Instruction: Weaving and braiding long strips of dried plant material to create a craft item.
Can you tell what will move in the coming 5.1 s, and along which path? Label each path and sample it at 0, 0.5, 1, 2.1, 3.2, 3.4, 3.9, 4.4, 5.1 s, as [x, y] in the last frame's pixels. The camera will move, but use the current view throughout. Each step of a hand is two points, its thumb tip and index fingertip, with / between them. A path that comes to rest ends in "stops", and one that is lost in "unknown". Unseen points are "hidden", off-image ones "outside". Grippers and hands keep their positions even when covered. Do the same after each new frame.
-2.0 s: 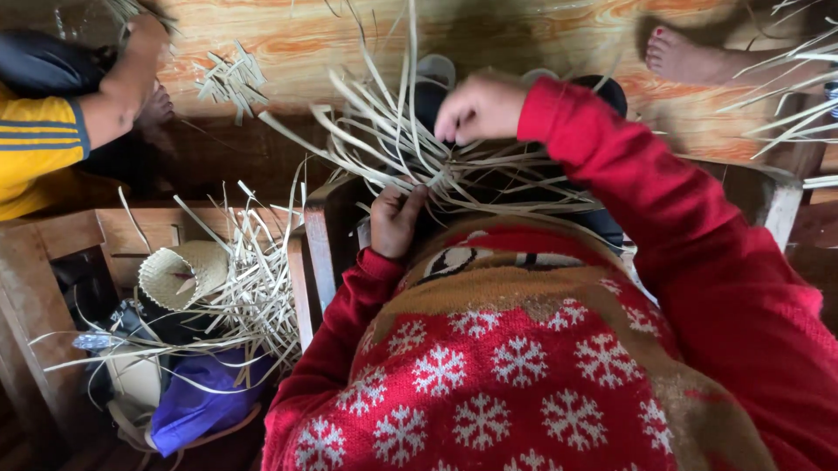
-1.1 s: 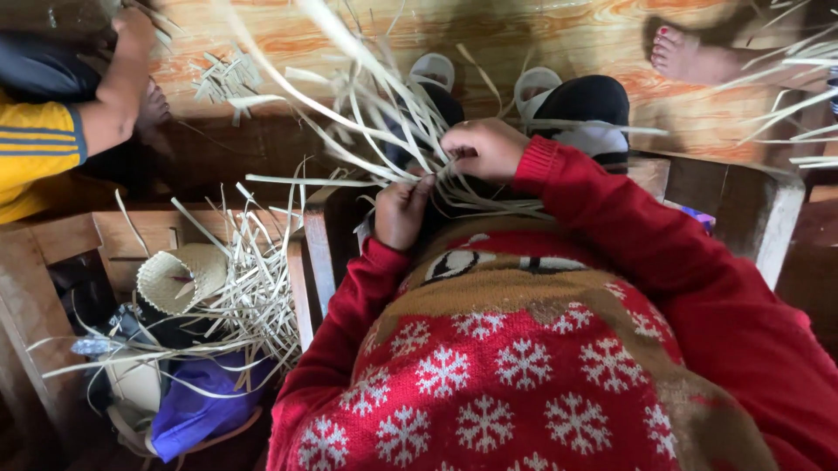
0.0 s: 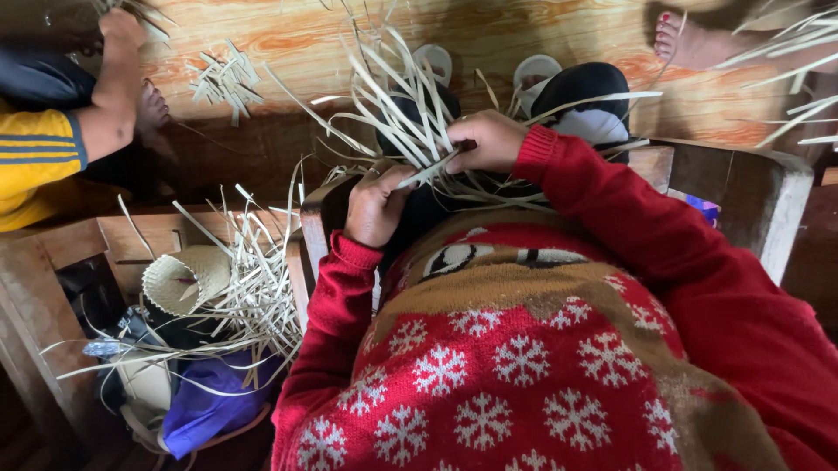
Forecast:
right hand: [442, 173]/[455, 155] [433, 196]/[420, 183] [505, 193]/[508, 199] [453, 150]/[422, 127] [422, 174]/[451, 161] [423, 180]/[456, 163] [424, 177]/[443, 167] [445, 161]/[437, 145] [440, 145]/[432, 135]

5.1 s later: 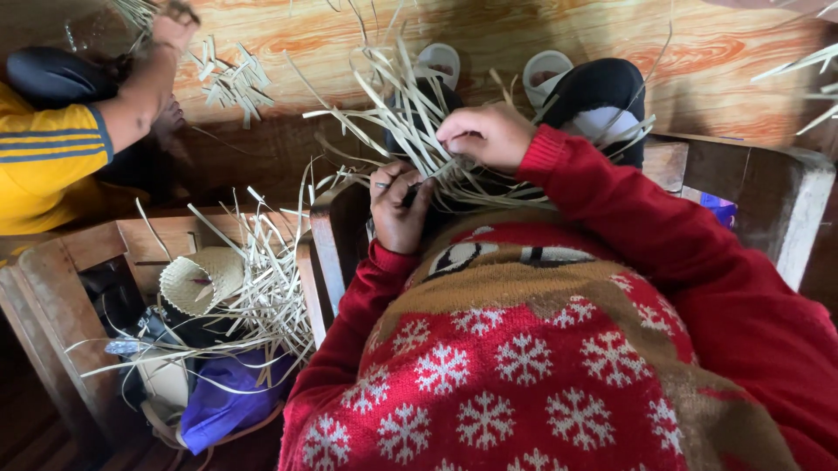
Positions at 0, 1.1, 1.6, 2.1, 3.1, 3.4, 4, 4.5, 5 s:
partly woven bunch of dried plant strips: [435, 160] [404, 155] [412, 151] [412, 150] [419, 154] [413, 155] [405, 152] [393, 155] [423, 157]
left hand: [431, 180]/[423, 177] [410, 186]/[407, 189] [418, 181]/[415, 183] [424, 177]/[420, 174] [423, 184]/[423, 182] [424, 179]/[422, 176] [426, 180]/[424, 172] [430, 183]/[427, 186] [430, 183]/[427, 178]
right hand: [447, 149]/[439, 139] [430, 161]/[409, 138] [428, 179]/[442, 155] [432, 162]/[432, 155] [429, 204]/[439, 200] [422, 194]/[427, 186] [418, 179]/[444, 174] [397, 184]/[401, 173] [433, 212]/[459, 196]

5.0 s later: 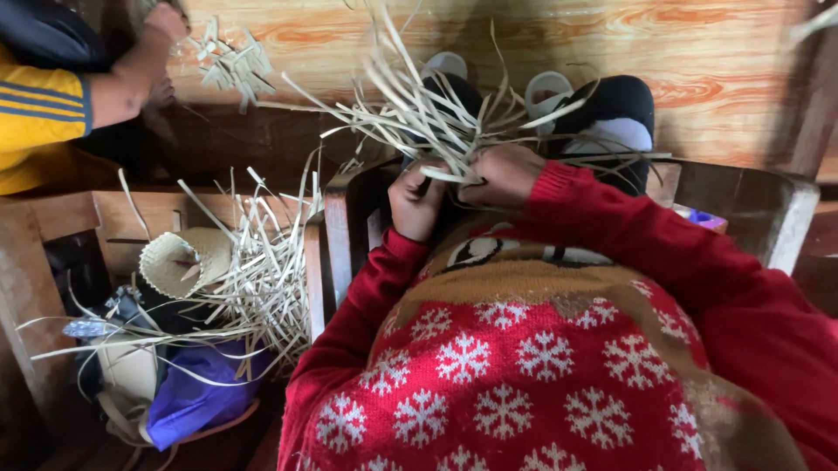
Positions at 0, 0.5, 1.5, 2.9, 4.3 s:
partly woven bunch of dried plant strips: [450, 147] [450, 145] [443, 143] [454, 148] [437, 136]
right hand: [457, 201]/[480, 189] [456, 181]/[490, 175] [459, 169]/[464, 176] [465, 197]/[484, 183] [452, 155]/[474, 152]

